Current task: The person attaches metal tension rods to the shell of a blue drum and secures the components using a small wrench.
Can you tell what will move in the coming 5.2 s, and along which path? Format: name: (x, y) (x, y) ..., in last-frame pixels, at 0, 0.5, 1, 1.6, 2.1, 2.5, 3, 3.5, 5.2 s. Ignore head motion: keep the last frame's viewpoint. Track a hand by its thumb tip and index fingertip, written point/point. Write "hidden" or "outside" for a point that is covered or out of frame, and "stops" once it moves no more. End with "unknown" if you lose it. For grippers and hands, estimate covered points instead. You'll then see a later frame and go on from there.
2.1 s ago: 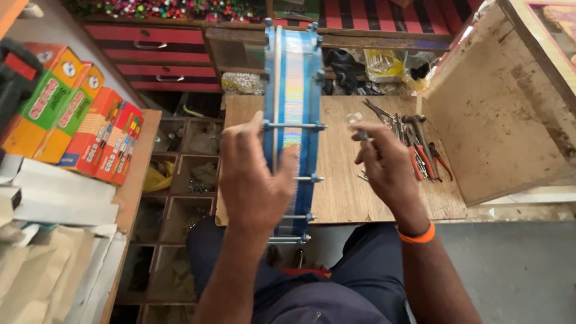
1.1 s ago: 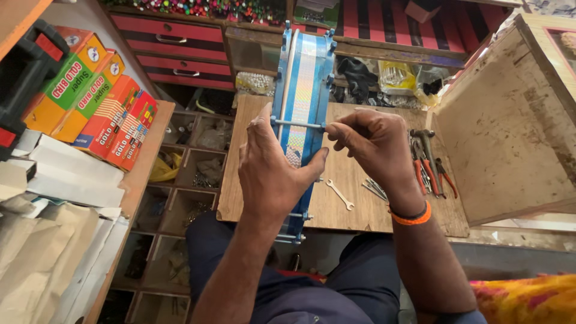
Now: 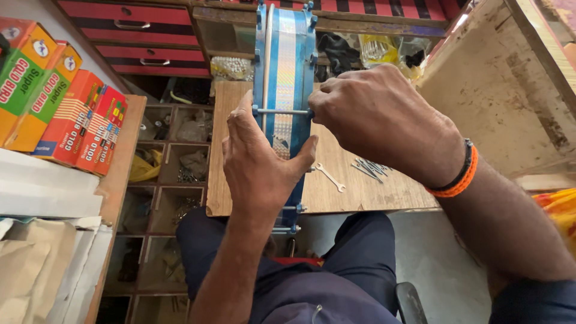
blue drum: (284, 119) (279, 116) (286, 115) (307, 114) (304, 118) (301, 118) (305, 112) (305, 102) (305, 97)
small silver wrench: (330, 177) (330, 177) (330, 177) (343, 174) (352, 191) (387, 169) (438, 165) outside hidden
metal tension rod: (283, 112) (299, 114) stops
left hand: (314, 141)/(251, 91) (308, 132)/(255, 90) (282, 123)/(260, 102) (291, 124)/(265, 108) (289, 135)/(267, 113) (284, 136)/(260, 113) (293, 141)/(286, 114) (290, 126)/(272, 98) (282, 118)/(260, 92)
right hand: (320, 105)/(326, 113) (342, 131)/(348, 121) (340, 191)/(342, 187) (321, 190)/(325, 178) (341, 199)/(344, 193) (357, 167)/(360, 166) (382, 150)/(380, 136) outside/(557, 140) outside

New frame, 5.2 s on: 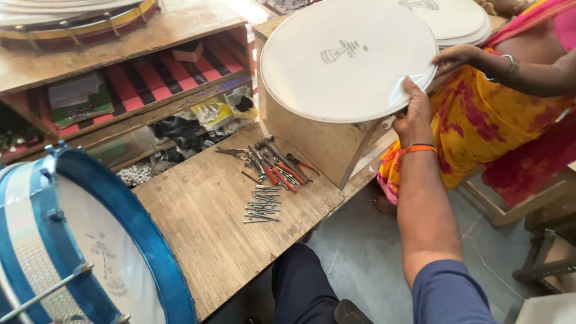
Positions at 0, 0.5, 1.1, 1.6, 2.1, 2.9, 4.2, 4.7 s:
blue drum: (85, 248) (64, 300) (77, 323) (49, 281) (24, 290) outside (31, 316) (30, 317)
small silver wrench: hidden hidden hidden (1, 89) (99, 151) (207, 219) hidden (133, 287)
white drumhead: (347, 59) (298, 81) outside outside outside hidden hidden hidden
left hand: (65, 292)/(17, 284) outside outside outside/(45, 319) outside outside outside outside
right hand: (408, 77)/(405, 76) (384, 59)/(374, 56) (182, 43)/(176, 55) outside (123, 152)/(107, 137) (204, 215)/(207, 216) outside (139, 300)/(125, 260)

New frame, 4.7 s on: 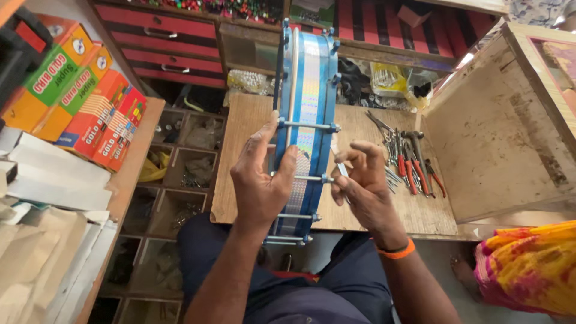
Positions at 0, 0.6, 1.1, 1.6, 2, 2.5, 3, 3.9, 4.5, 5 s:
small silver wrench: (341, 167) (348, 201) (357, 200) stops
metal tension rod: (308, 125) (308, 125) (310, 130) (314, 128) (316, 130) (314, 133) (317, 133) (317, 135) (219, 104) (379, 189)
left hand: (293, 148)/(275, 118) (308, 151)/(271, 111) (331, 156)/(266, 106) (283, 130)/(278, 108) (284, 125)/(285, 120) (284, 119)/(283, 123) (283, 123)/(281, 123) (284, 100)/(266, 129) (197, 109)/(194, 122) (358, 194)/(345, 170)
right hand: (341, 178)/(350, 146) (339, 178)/(335, 171) (334, 128)/(331, 128) (342, 124)/(343, 125) (341, 125)/(342, 125) (342, 132)/(345, 125) (339, 134)/(345, 125) (339, 138)/(334, 122) (355, 121)/(356, 106) (386, 200)/(382, 188)

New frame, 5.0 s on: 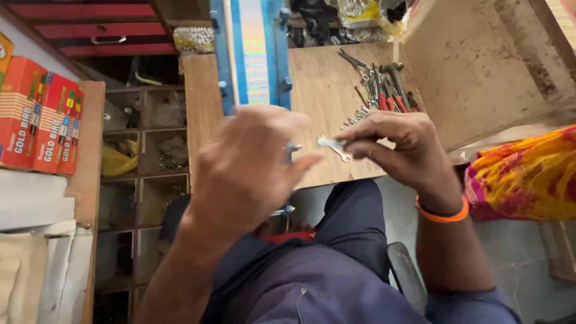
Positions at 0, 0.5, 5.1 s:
blue drum: (255, 90) (237, 103) (265, 55)
metal tension rod: (337, 143) (373, 129) hidden
left hand: (314, 153)/(291, 129) (242, 177)/(221, 178) outside
right hand: (358, 146)/(352, 134) (376, 135)/(377, 131) unknown

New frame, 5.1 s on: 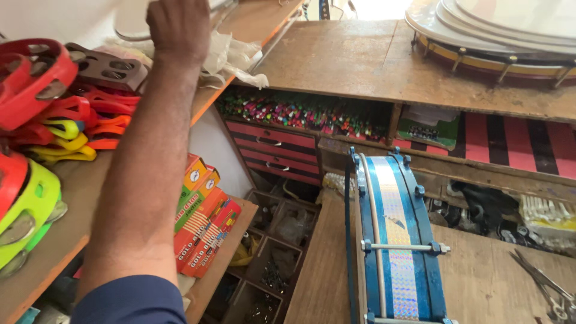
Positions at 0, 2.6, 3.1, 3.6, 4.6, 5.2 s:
blue drum: (396, 243) (396, 243) (396, 243) (396, 243) (363, 269) (360, 268)
white drumhead: (142, 16) hidden hidden (162, 26) hidden hidden
QR code stand: hidden hidden (301, 49) (288, 45) hidden hidden

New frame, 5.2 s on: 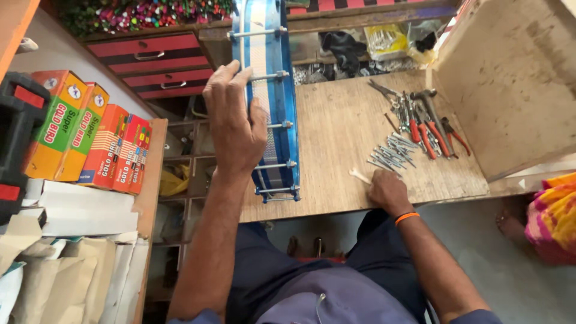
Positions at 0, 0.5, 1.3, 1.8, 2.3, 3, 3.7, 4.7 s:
blue drum: (268, 99) (276, 103) (286, 120) (291, 117) (290, 117) (277, 120) (268, 124) (254, 120)
small silver wrench: (363, 177) (367, 165) (365, 48) (290, 74) (286, 70) (295, 130) (292, 91) (290, 133)
left hand: (254, 99)/(249, 72) (273, 50)/(259, 28) (273, 132)/(273, 106) (280, 131)/(278, 105) (275, 132)/(279, 104) (261, 128)/(271, 95) (255, 132)/(265, 105) (259, 125)/(273, 108)
right hand: (371, 184)/(376, 180) (377, 165)/(376, 163) (354, 57)/(359, 33) (278, 42)/(281, 40) (265, 33)/(268, 39) (310, 164)/(305, 135) (295, 72)/(295, 70) (305, 157)/(301, 134)

